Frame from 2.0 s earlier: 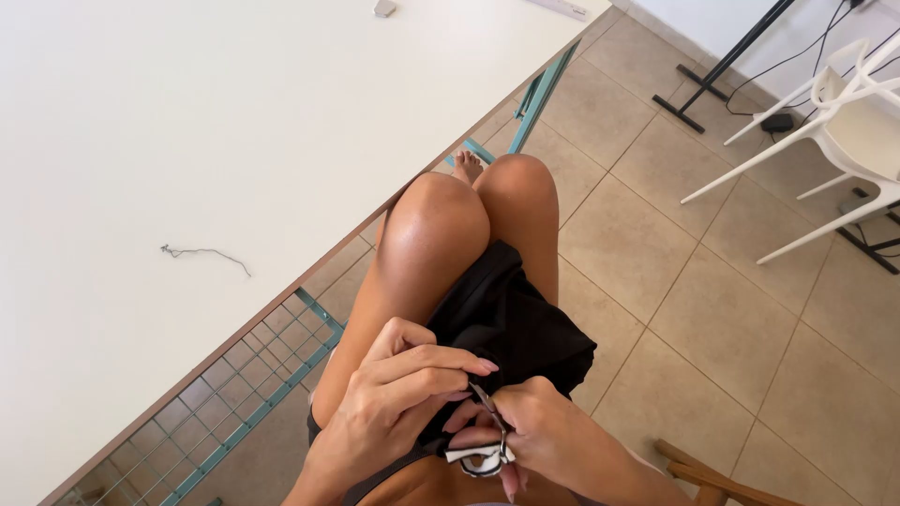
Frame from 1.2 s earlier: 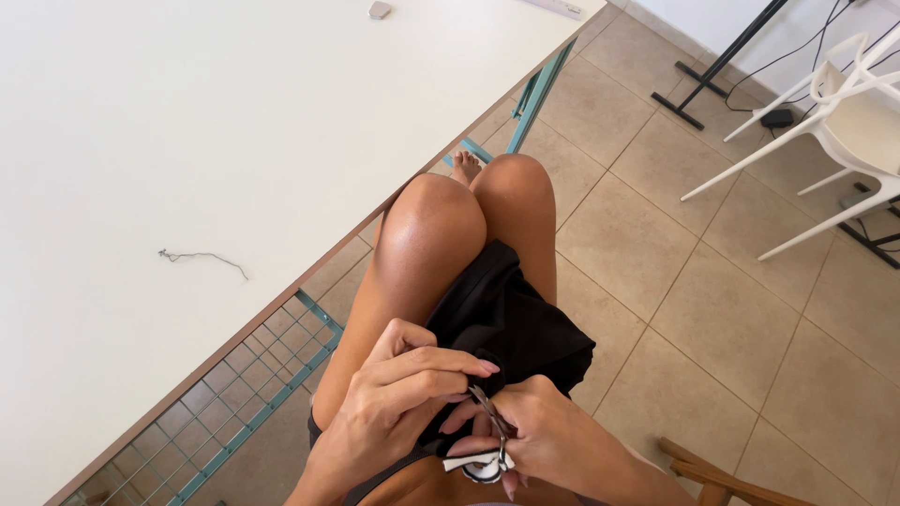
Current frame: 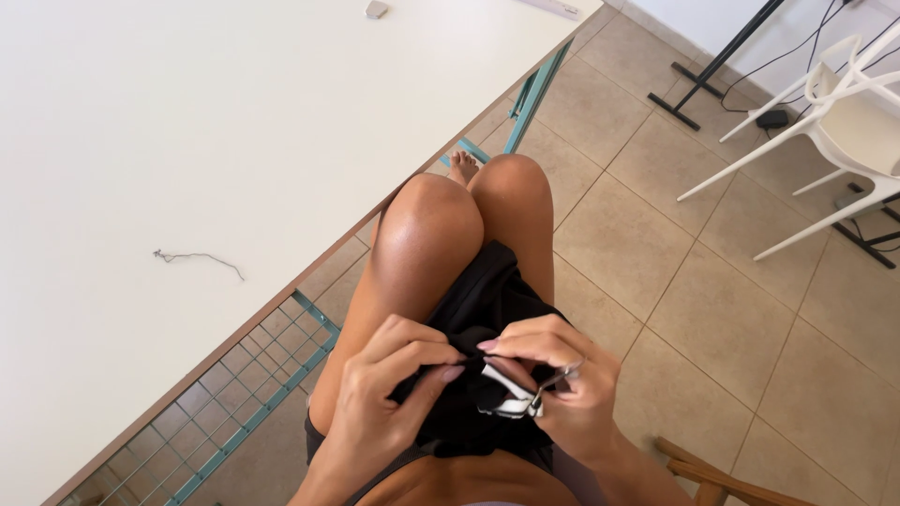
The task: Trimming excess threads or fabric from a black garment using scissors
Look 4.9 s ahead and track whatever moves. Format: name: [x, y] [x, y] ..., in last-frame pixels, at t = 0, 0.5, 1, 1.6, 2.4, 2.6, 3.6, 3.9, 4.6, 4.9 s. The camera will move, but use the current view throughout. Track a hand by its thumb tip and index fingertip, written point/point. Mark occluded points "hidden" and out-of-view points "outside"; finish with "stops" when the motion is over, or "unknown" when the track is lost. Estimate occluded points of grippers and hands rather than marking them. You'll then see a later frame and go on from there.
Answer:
black garment: [478, 344] [475, 374] [456, 325] [438, 334] [447, 331] [454, 332] [444, 341] [451, 322] [471, 320] [464, 314]
small metal scissors with striped ribbon: [551, 382] [623, 368] [571, 303] [511, 313] [541, 404] [553, 368] [512, 416] [483, 388] stops
left hand: [455, 361]/[462, 362] [412, 349]/[439, 337] [352, 187]/[349, 166] [428, 310]/[425, 304] [437, 313]/[435, 312] [434, 313]/[434, 312] [427, 341]/[429, 354] [424, 346]/[434, 363] [440, 350]/[444, 368] [435, 347]/[440, 356]
right hand: [489, 354]/[489, 348] [547, 353]/[544, 362] [520, 295]/[517, 291] [449, 315]/[448, 305] [505, 400]/[475, 320] [488, 367]/[491, 301] [474, 432]/[462, 371] [456, 406]/[457, 368] [457, 412]/[466, 382] [449, 406]/[474, 396]

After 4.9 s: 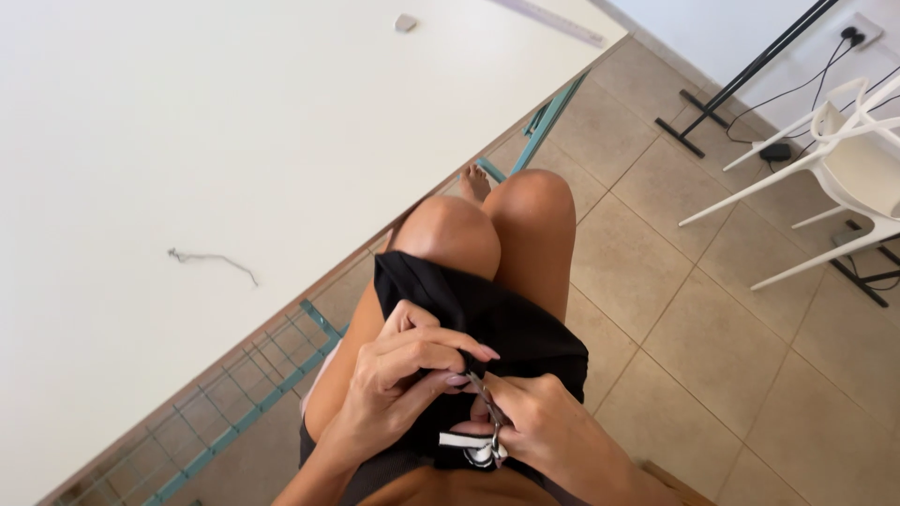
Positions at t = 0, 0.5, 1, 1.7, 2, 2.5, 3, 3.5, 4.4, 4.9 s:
black garment: [485, 337] [477, 336] [492, 335] [491, 344] [495, 346] [497, 349] [495, 349] [497, 348] [496, 366] [493, 362]
small metal scissors with striped ribbon: [491, 410] [500, 409] [504, 412] [499, 421] [501, 419] [503, 424] [502, 424] [504, 425] [568, 431] [570, 395]
left hand: [456, 369]/[457, 378] [452, 371]/[471, 380] [473, 371]/[487, 379] [466, 376]/[485, 386] [469, 379]/[482, 390] [464, 388]/[484, 397] [462, 386]/[479, 393] [460, 385]/[477, 389] [469, 381]/[472, 383] [470, 371]/[475, 368]
right hand: [456, 426]/[482, 418] [494, 421]/[455, 416] [482, 424]/[465, 411] [463, 443]/[458, 421] [490, 426]/[469, 421] [464, 450]/[465, 433] [469, 450]/[462, 441] [485, 458]/[464, 442] [525, 446]/[518, 406] [512, 366]/[508, 365]

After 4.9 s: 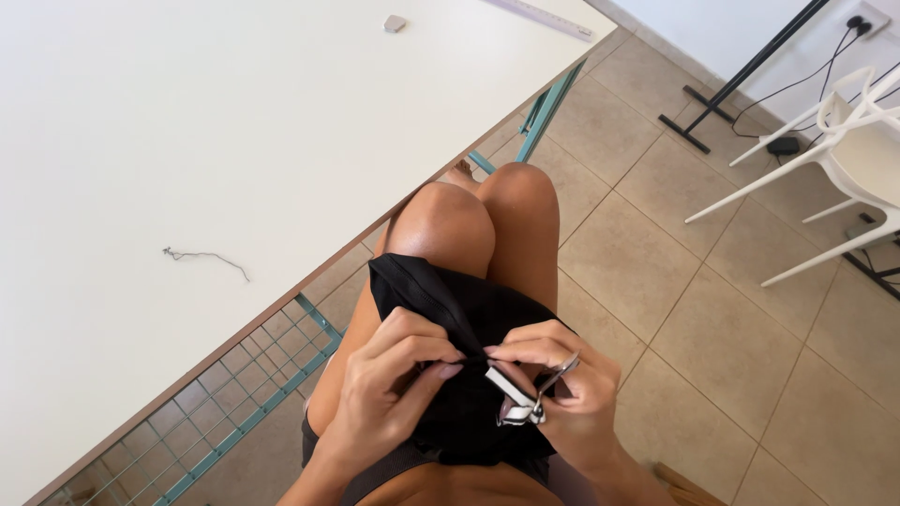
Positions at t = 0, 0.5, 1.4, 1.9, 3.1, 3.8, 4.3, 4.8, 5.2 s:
small metal scissors with striped ribbon: [551, 382] [530, 396] [538, 420] [488, 419] [487, 422] [491, 416] [518, 415] [543, 383] [523, 404]
left hand: [451, 360]/[457, 357] [463, 362]/[460, 362] [453, 368]/[446, 381] [448, 368]/[451, 387] [446, 369]/[451, 388] [448, 374]/[460, 389] [449, 377]/[457, 390] [459, 374]/[463, 376] [470, 380]/[451, 367]
right hand: [494, 356]/[490, 354] [484, 355]/[476, 351] [476, 435]/[492, 416] [451, 450]/[457, 431] [445, 455]/[452, 448] [456, 435]/[454, 436] [470, 446]/[468, 438] [484, 367]/[477, 362] [474, 366]/[468, 361]

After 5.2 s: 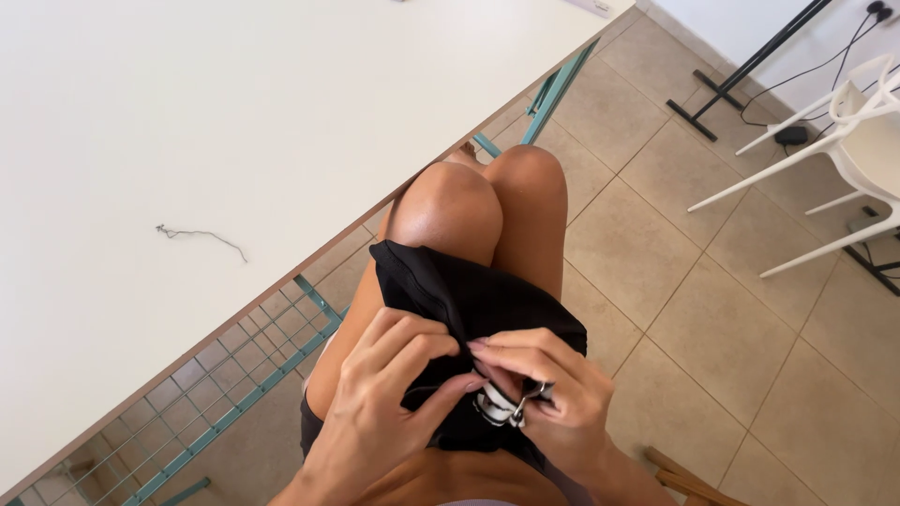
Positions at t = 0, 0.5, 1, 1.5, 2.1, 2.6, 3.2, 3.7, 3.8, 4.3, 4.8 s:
black garment: [471, 337] [469, 344] [485, 335] [485, 335] [485, 340] [487, 337] [486, 338] [478, 340] [474, 345] [475, 340] [479, 354]
small metal scissors with striped ribbon: [532, 396] [555, 361] [479, 412] [483, 409] [487, 405] [486, 417] [489, 409] [552, 372] [563, 367] [544, 384] [559, 374]
left hand: [477, 371]/[458, 357] [467, 373]/[466, 373] [449, 356]/[452, 372] [448, 361]/[457, 374] [455, 377]/[482, 383] [445, 366]/[461, 380] [491, 422]/[471, 394] [460, 364]/[468, 365] [451, 353]/[457, 352] [457, 354]/[454, 358] [462, 364]/[459, 370]
right hand: [481, 356]/[475, 351] [487, 356]/[486, 349] [432, 439]/[465, 437] [435, 438]/[462, 430] [446, 431]/[439, 426] [434, 463]/[454, 448] [440, 432]/[450, 444] [480, 360]/[481, 355] [493, 347]/[494, 347] [489, 345]/[479, 347] [501, 348]/[509, 344]

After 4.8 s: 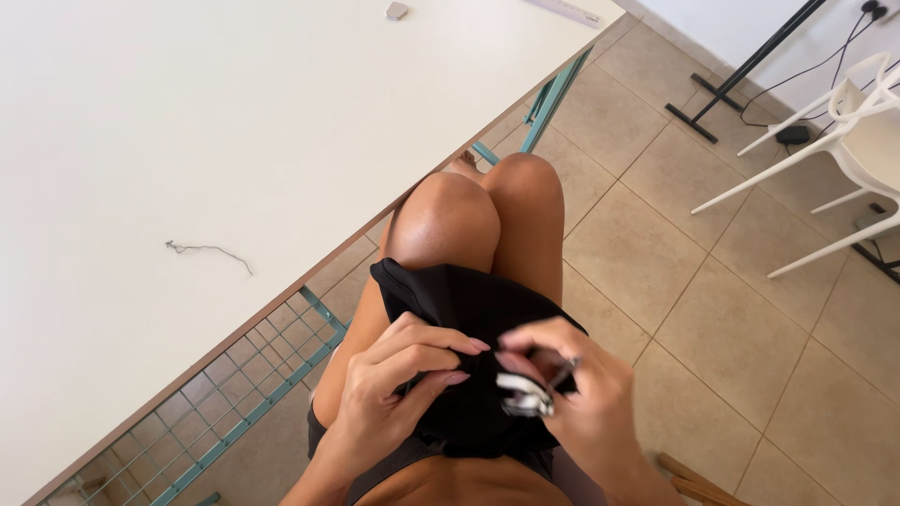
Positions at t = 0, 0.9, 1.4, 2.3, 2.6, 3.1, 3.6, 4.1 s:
black garment: [478, 358] [489, 342] [489, 339] [489, 343] [489, 345] [491, 359] [474, 355] [461, 350]
small metal scissors with striped ribbon: [558, 377] [487, 416] [493, 420] [490, 419] [490, 418] [524, 415] [558, 376] [528, 401]
left hand: [461, 368]/[459, 374] [449, 375]/[469, 388] [448, 369]/[459, 381] [448, 380]/[463, 388] [453, 385]/[473, 392] [454, 380]/[460, 384] [443, 359]/[456, 359] [441, 361]/[441, 367]
right hand: [501, 352]/[508, 348] [438, 459]/[457, 438] [446, 486]/[462, 462] [442, 472]/[459, 460] [437, 472]/[456, 461] [463, 460]/[469, 442] [492, 350]/[493, 355] [473, 359]/[469, 360]

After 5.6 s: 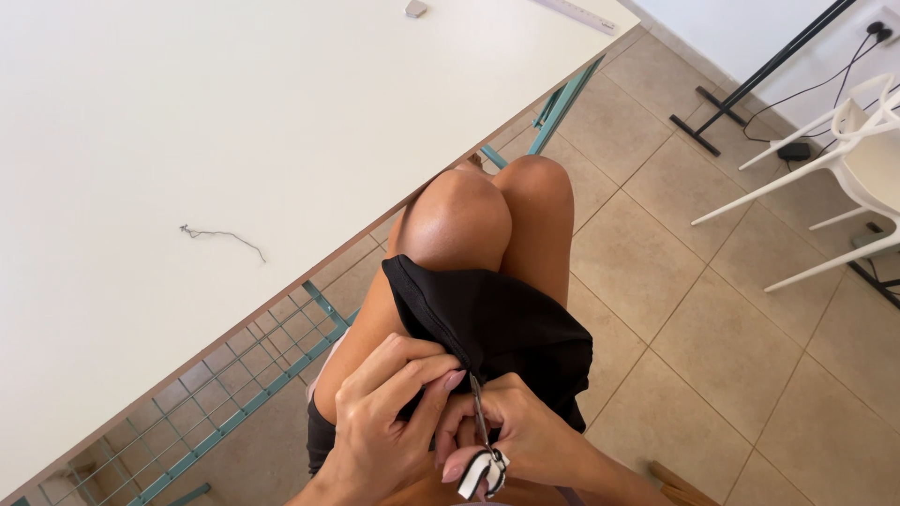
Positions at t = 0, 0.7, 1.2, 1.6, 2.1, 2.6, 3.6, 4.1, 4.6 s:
small metal scissors with striped ribbon: [480, 415] [480, 413] [485, 408] [534, 408] [562, 391] [543, 410] [480, 403] [484, 397] [551, 394]
left hand: [446, 364]/[457, 374] [447, 367]/[460, 373] [458, 378]/[469, 379] [454, 371]/[460, 368] [451, 360]/[462, 362] [459, 366]/[465, 374] [452, 364]/[462, 362] [458, 371]/[473, 371] [452, 360]/[464, 364]
right hand: [431, 475]/[450, 465] [429, 473]/[452, 459] [433, 469]/[455, 456] [469, 420]/[472, 423] [508, 353]/[506, 359] [491, 358]/[486, 364] [466, 410]/[468, 414] [509, 422]/[498, 420] [503, 363]/[501, 360]

